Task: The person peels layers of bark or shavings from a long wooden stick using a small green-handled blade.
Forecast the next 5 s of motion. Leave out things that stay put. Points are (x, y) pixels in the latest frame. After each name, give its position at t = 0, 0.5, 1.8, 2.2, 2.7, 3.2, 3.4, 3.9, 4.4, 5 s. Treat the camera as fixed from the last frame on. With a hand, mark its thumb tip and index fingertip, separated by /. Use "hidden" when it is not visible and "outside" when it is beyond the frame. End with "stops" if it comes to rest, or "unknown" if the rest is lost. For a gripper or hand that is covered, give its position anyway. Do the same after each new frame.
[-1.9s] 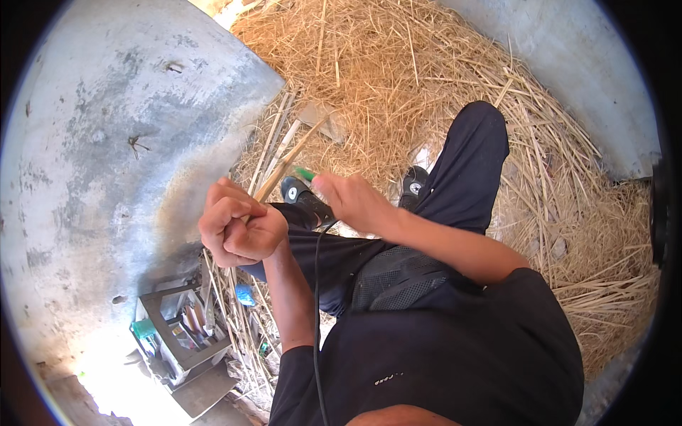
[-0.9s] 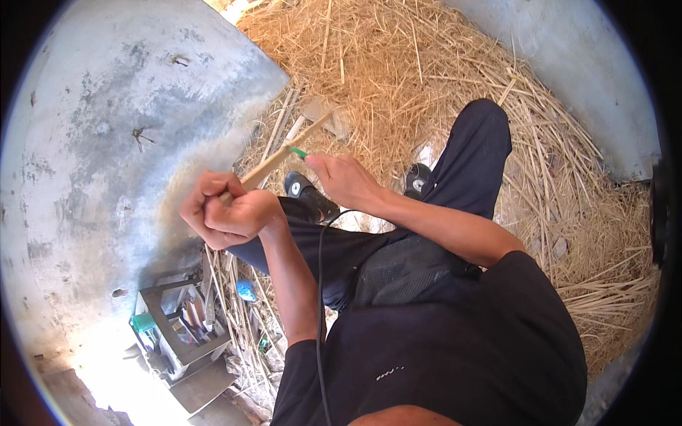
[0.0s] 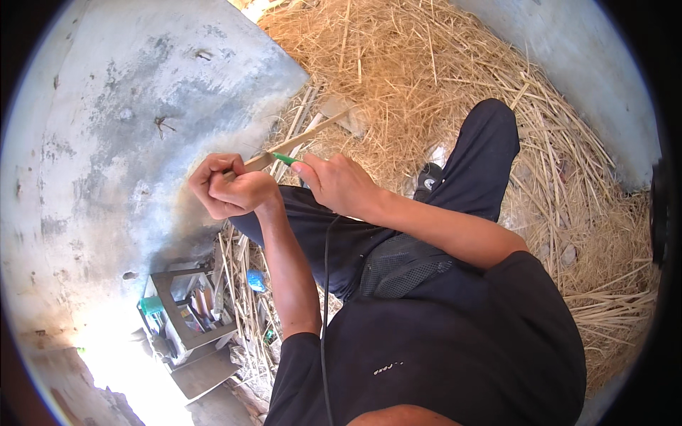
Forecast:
long flat bamboo stick: (286, 147) (298, 143) (312, 133) (299, 138) (306, 132) (305, 127) (311, 124) (303, 124) (274, 128) (285, 127)
green-handled knife: (283, 159) (307, 156) (325, 147) (311, 148) (293, 143) (303, 148) (323, 140) (331, 139) (302, 151) (334, 144)
left hand: (211, 172)/(220, 162) (224, 160)/(233, 150) (254, 150)/(260, 138) (232, 163)/(238, 152) (237, 153)/(241, 143) (235, 149)/(241, 140) (238, 147)/(246, 138) (258, 153)/(261, 146) (246, 163)/(249, 154) (256, 176)/(265, 170)
right hand: (301, 167)/(313, 170) (313, 162)/(330, 167) (333, 152)/(344, 160) (325, 151)/(338, 163) (317, 159)/(328, 163) (322, 156)/(339, 164) (331, 152)/(343, 165) (347, 150)/(352, 160) (314, 160)/(333, 166) (345, 149)/(356, 157)

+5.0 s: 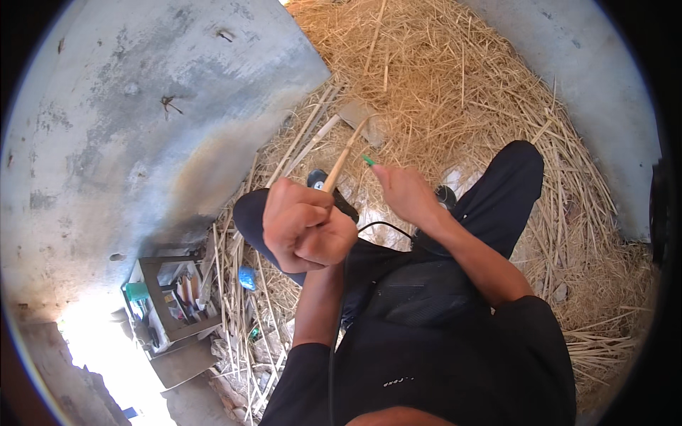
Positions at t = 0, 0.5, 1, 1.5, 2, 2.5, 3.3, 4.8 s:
long flat bamboo stick: (344, 155) (326, 161) (329, 154) (321, 149) (320, 146) (314, 152) (322, 145) (317, 153)
green-handled knife: (369, 162) (344, 146) (339, 153) (349, 138) (334, 142) (337, 154) (342, 147) (373, 154)
left hand: (301, 209)/(312, 203) (253, 198)/(257, 191) (251, 199)/(254, 190) (233, 197)/(242, 186) (230, 183)/(245, 175) (230, 181)/(225, 162) (226, 189)/(229, 172) (218, 186)/(221, 176)
right hand: (380, 172)/(388, 179) (360, 161)/(367, 167) (356, 164)/(362, 174) (363, 147)/(370, 161) (349, 154)/(360, 167) (351, 160)/(365, 180) (354, 154)/(369, 167) (370, 161)/(379, 169)

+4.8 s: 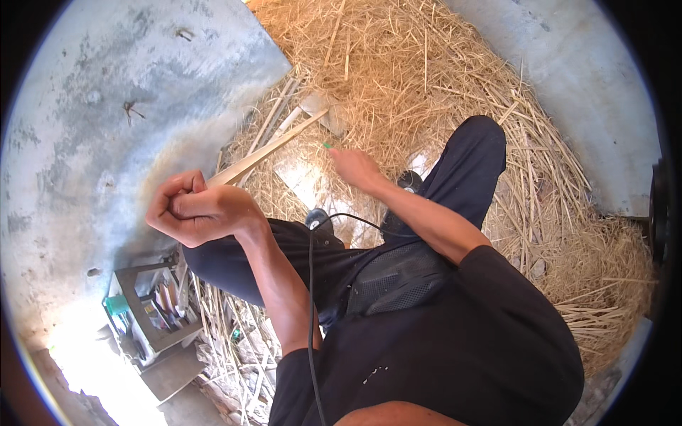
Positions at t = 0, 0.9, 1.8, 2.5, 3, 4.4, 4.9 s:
long flat bamboo stick: (264, 151) (265, 149) (265, 151) (264, 143) (260, 149) (272, 146) (277, 145)
green-handled knife: (328, 147) (285, 138) (310, 140) (286, 128) (280, 147) (297, 129) (323, 131)
left hand: (171, 196)/(173, 185) (156, 184)/(204, 195) (172, 183)/(210, 194) (164, 178)/(202, 189) (165, 173)/(204, 187) (169, 172)/(208, 187) (172, 179)/(212, 191)
right hand: (326, 154)/(336, 161) (298, 143)/(318, 166) (333, 146)/(341, 157) (298, 136)/(312, 151) (294, 141)/(310, 151) (303, 128)/(321, 142) (332, 140)/(342, 156)

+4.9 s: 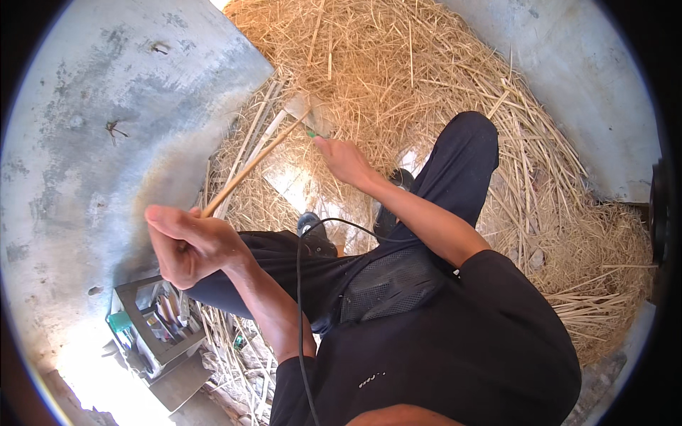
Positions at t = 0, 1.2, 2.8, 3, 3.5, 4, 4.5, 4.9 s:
long flat bamboo stick: (254, 163) (249, 158) (258, 179) (257, 182) (265, 175) (268, 174) (271, 170) (266, 173)
green-handled knife: (311, 133) (283, 136) (267, 180) (261, 183) (286, 172) (290, 168) (298, 164) (301, 157)
left hand: (148, 210)/(191, 216) (129, 197)/(177, 212) (203, 215)/(216, 195) (202, 220)/(215, 201) (223, 216)/(226, 191) (190, 234)/(231, 202) (220, 224)/(237, 209) (204, 215)/(234, 206)
right hand: (320, 142)/(332, 158) (296, 142)/(304, 154) (284, 190)/(306, 193) (278, 193)/(303, 193) (309, 174)/(321, 177) (309, 158)/(327, 193) (314, 164)/(332, 184) (312, 161)/(324, 175)

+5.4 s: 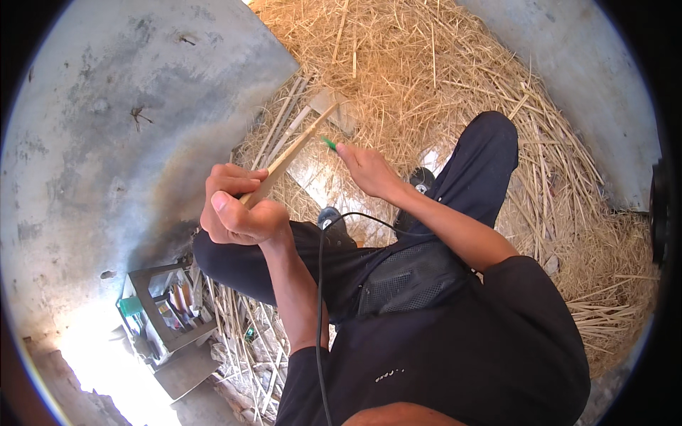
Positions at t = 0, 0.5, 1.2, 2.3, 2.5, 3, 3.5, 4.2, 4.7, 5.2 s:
long flat bamboo stick: (290, 154) (278, 151) (277, 151) (273, 171) (278, 161) (280, 158) (277, 152) (290, 156) (296, 159) (286, 157)
green-handled knife: (330, 145) (334, 154) (327, 153) (298, 136) (349, 144) (340, 129) (315, 129) (318, 160) (319, 159) (333, 129)
left hand: (221, 191)/(252, 181) (224, 187)/(257, 181) (223, 186)/(257, 182) (227, 196)/(244, 188) (224, 196)/(235, 196) (218, 200)/(231, 201) (206, 192)/(226, 191) (238, 198)/(244, 194) (252, 202)/(256, 198) (203, 221)/(218, 216)
right hand: (341, 149)/(347, 160) (349, 163)/(343, 160) (345, 160)/(352, 169) (324, 149)/(335, 162) (352, 158)/(365, 163) (357, 146)/(363, 163) (333, 144)/(339, 158) (344, 170)/(353, 182) (341, 166)/(347, 177) (350, 134)/(358, 155)

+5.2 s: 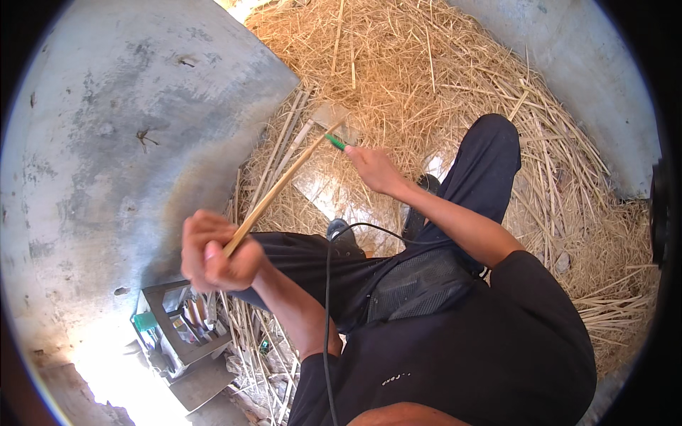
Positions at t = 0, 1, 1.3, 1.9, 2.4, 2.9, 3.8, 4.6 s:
long flat bamboo stick: (286, 178) (275, 166) (267, 171) (270, 171) (263, 172) (267, 172) (274, 169) (268, 172)
green-handled knife: (336, 143) (320, 155) (316, 154) (336, 140) (317, 154) (316, 153) (326, 138) (315, 135)
left hand: (210, 243)/(224, 237) (170, 209)/(186, 219) (162, 214)/(184, 222) (170, 221)/(192, 226) (156, 218)/(181, 220) (164, 213)/(188, 219) stops
right hand: (352, 147)/(361, 167) (334, 159)/(345, 173) (331, 160)/(344, 174) (345, 151)/(356, 162) (332, 157)/(341, 173) (327, 157)/(341, 171) (340, 148)/(349, 165) (329, 141)/(340, 155)

